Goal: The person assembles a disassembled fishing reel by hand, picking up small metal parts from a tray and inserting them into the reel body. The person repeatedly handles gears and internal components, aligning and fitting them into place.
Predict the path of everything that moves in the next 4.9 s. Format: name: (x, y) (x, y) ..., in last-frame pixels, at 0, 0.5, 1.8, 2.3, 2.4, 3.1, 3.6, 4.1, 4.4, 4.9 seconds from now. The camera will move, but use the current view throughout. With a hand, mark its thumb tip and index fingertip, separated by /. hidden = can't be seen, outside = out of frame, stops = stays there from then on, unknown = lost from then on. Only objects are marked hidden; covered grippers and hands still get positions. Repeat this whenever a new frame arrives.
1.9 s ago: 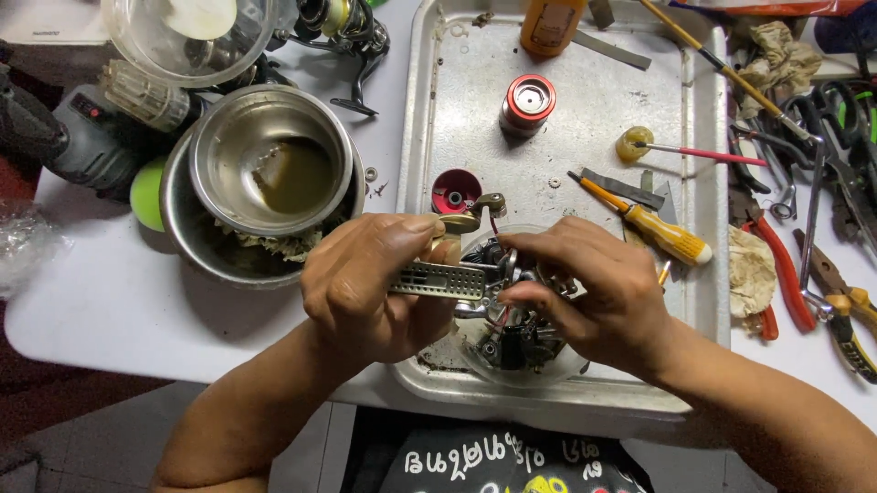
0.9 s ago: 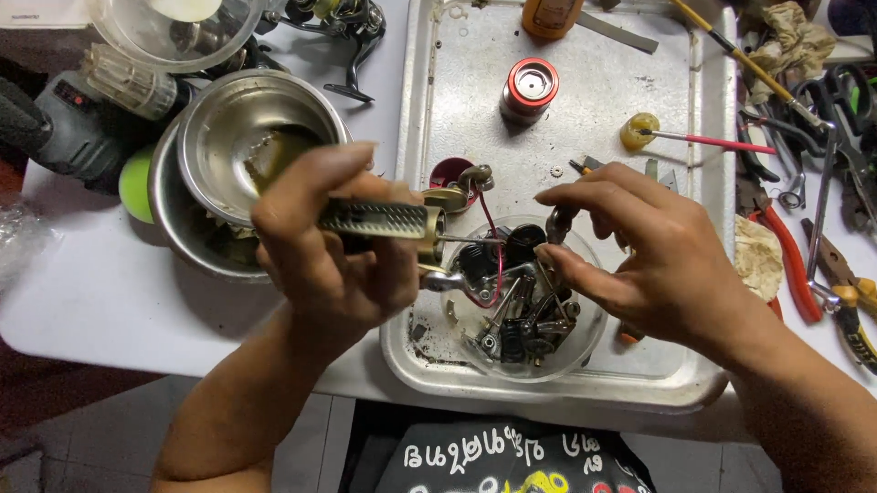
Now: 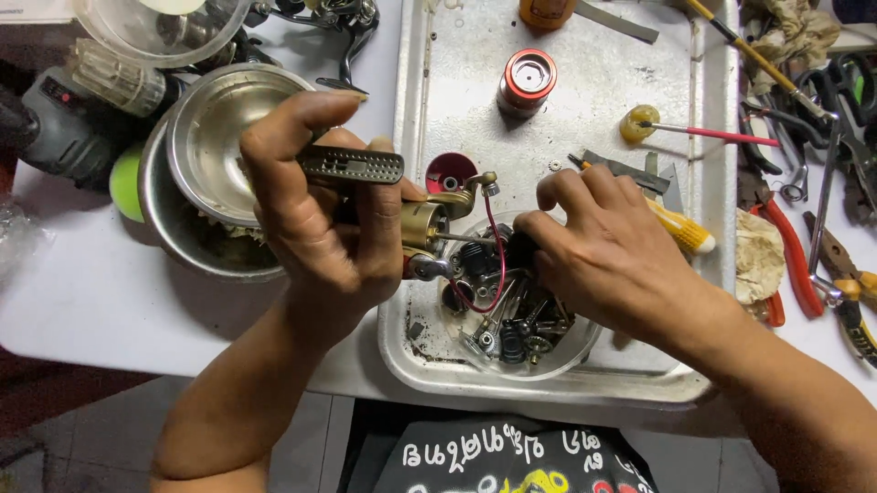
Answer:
gold spinning reel body with red bail wire: (400, 223) (403, 227) (405, 256) (407, 249) (412, 239) (426, 254) (418, 243) (415, 253) (420, 265) (431, 276)
black round drag knob: (522, 246) (550, 236) (523, 256) stops
left hand: (383, 160)/(344, 113) (396, 186)/(355, 133) (428, 220)/(379, 173) (431, 203)/(382, 159) (428, 186)/(390, 138) (431, 242)/(392, 201) (424, 198)/(378, 155) (435, 241)/(386, 201) (439, 265)/(424, 211) (453, 300)/(435, 237)
right hand: (538, 258)/(532, 219) (564, 253)/(552, 205) (538, 269)/(536, 231) (533, 268)/(528, 237) (539, 284)/(525, 259) (536, 271)/(520, 229) (537, 280)/(526, 252) (536, 275)/(520, 232) stops

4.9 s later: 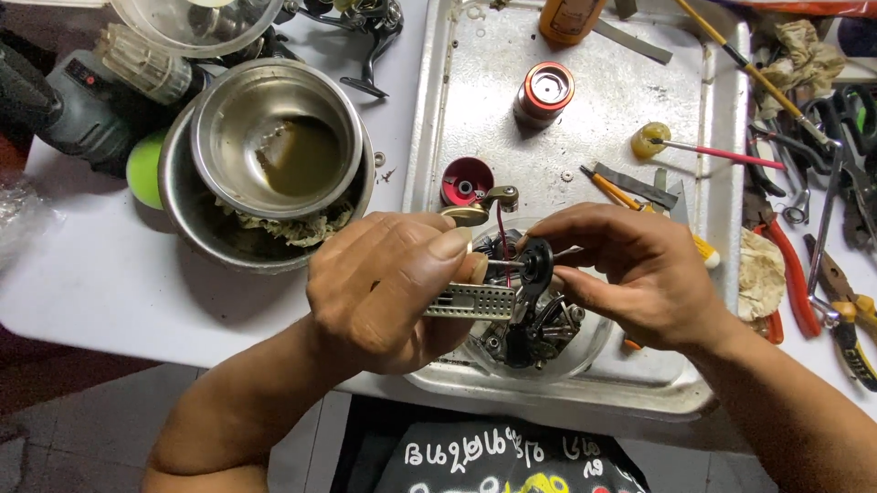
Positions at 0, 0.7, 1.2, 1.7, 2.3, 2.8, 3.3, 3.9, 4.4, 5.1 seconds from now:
gold spinning reel body with red bail wire: (459, 274) (442, 260) (418, 232) (402, 216) (385, 202) (375, 188) (375, 187) (374, 190) (371, 190) (376, 199)
black round drag knob: (536, 262) (519, 256) (542, 256) (499, 274) hidden hidden hidden hidden hidden hidden
black and silver drag knob: hidden hidden (467, 299) (467, 299) (485, 305) (555, 78) (547, 82) (547, 81) (524, 239) (499, 298)
left hand: (479, 299)/(466, 237) (470, 244)/(422, 196) (416, 185)/(377, 145) (385, 159)/(336, 89) (357, 138)/(299, 63) (320, 123)/(265, 55) (325, 111)/(275, 51) (329, 110)/(283, 71) (326, 123)/(273, 56) (334, 125)/(288, 69)
right hand: (553, 279)/(533, 236) (550, 291)/(542, 263) (552, 274)/(545, 235) (494, 313)/(489, 286) (495, 328)/(488, 291) (556, 106)/(559, 58) (554, 87)/(539, 73) (554, 79)/(574, 75) (534, 244)/(528, 228) (528, 268)/(543, 242)

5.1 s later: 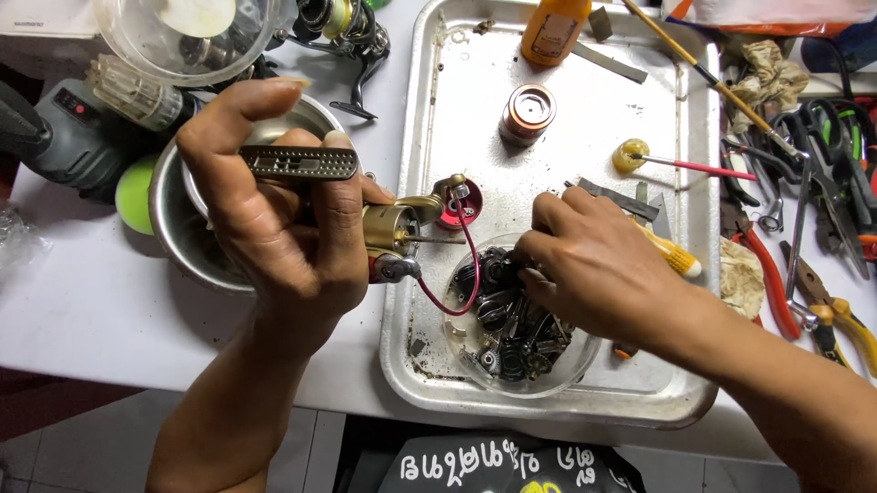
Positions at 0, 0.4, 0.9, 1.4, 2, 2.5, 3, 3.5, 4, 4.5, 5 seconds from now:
gold spinning reel body with red bail wire: (373, 225) (375, 219) (382, 224) (384, 222) (378, 218) (375, 220) (390, 223) stops
black drag knob with white markings: (524, 258) (524, 258) (522, 261) (564, 123) (529, 108) (538, 98) (496, 271) (493, 292) stops
metal reel crank handle with black grip: hidden hidden hidden hidden hidden hidden hidden (543, 275) (542, 278) (558, 265) (525, 270)
left hand: (332, 156)/(287, 104) (328, 161)/(263, 99) (344, 154)/(303, 113) (350, 152)/(318, 118) (335, 161)/(281, 103) (337, 150)/(291, 108) (344, 152)/(300, 104) (356, 151)/(306, 105) stops
right hand: (520, 282)/(533, 256) (537, 249)/(529, 225) (519, 286)/(540, 263) (563, 153)/(580, 112) (543, 113)/(546, 94) (554, 112)/(560, 96) (514, 292)/(525, 275) (563, 282)/(555, 253) (559, 309)/(542, 312) (572, 279)/(595, 262) (548, 275)/(570, 262)

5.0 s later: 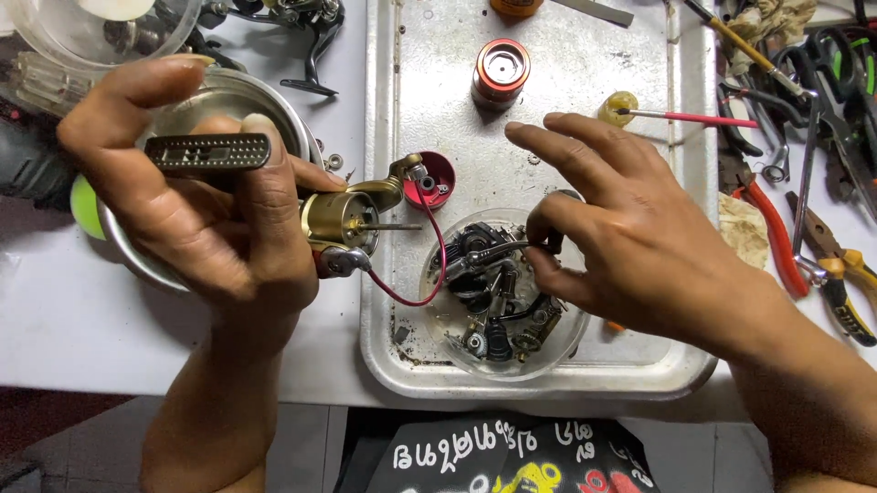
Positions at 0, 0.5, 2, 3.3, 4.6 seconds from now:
gold spinning reel body with red bail wire: (321, 222) (319, 221) (325, 228) (374, 270) (442, 291)
round drag knob with chrome rim: hidden hidden hidden (509, 270) (510, 288)
left hand: (258, 136)/(191, 89) (252, 141)/(181, 80) (279, 150)/(205, 88) (394, 239)/(380, 179) (475, 323)/(489, 248)
right hand: (527, 254)/(549, 238) (512, 289)/(538, 268) (501, 309)/(473, 290) (524, 264)/(511, 267) (537, 286)/(517, 280)

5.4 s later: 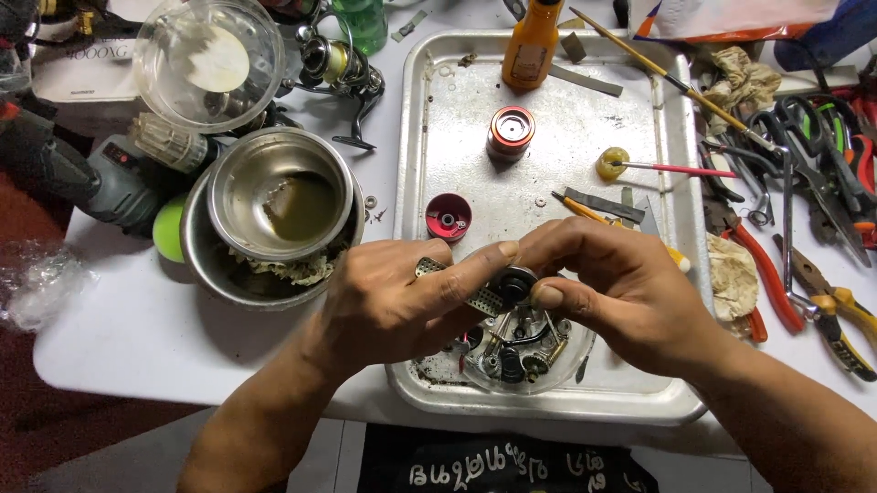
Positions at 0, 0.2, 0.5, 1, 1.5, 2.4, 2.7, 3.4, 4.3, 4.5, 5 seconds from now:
gold spinning reel body with red bail wire: (459, 292) (459, 292) (466, 292) (393, 273) (397, 280) (411, 287) (418, 291) (418, 297) (417, 297) (417, 300) (420, 304)
round drag knob with chrome rim: (514, 285) (515, 284) (518, 292) (492, 291) (484, 294) (485, 283) (485, 282) (489, 287) (487, 286) (489, 287) (485, 295)
left hand: (487, 311)/(504, 255) (487, 310)/(503, 254) (490, 314)/(511, 254) (407, 248)/(360, 202) (415, 257)/(370, 214) (435, 276)/(389, 248) (443, 283)/(399, 259) (441, 297)/(421, 265) (436, 294)/(420, 261) (439, 301)/(411, 262) (440, 317)/(411, 286)
right hand: (541, 293)/(524, 279) (541, 289)/(518, 272) (547, 304)/(491, 281) (483, 317)/(487, 268) (477, 329)/(482, 272) (486, 317)/(482, 286) (483, 311)/(485, 283) (497, 266)/(513, 321) (481, 322)/(487, 277) (491, 304)/(504, 300) (498, 278)/(486, 343)

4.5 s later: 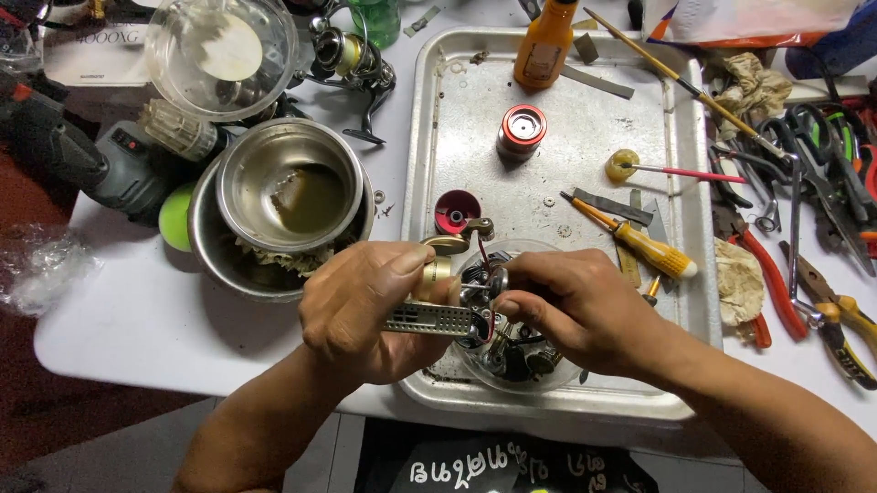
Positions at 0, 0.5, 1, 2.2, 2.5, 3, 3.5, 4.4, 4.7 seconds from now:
gold spinning reel body with red bail wire: (432, 293) (435, 298) (411, 289) (405, 288) (408, 293) (416, 283) stops
left hand: (453, 295)/(427, 254) (453, 311)/(427, 279) (433, 284)/(409, 276) (424, 279)/(375, 243) (435, 281)/(408, 256) (439, 260)/(385, 232) (439, 254)/(381, 219) (428, 248)/(372, 206) (435, 271)/(379, 213)
right hand: (500, 301)/(512, 297) (509, 274)/(493, 339) (488, 316)/(494, 253) (490, 310)/(490, 257) (491, 308)/(492, 254) (502, 307)/(489, 259) (498, 315)/(504, 281) (489, 314)/(506, 261) (517, 337)/(520, 297)

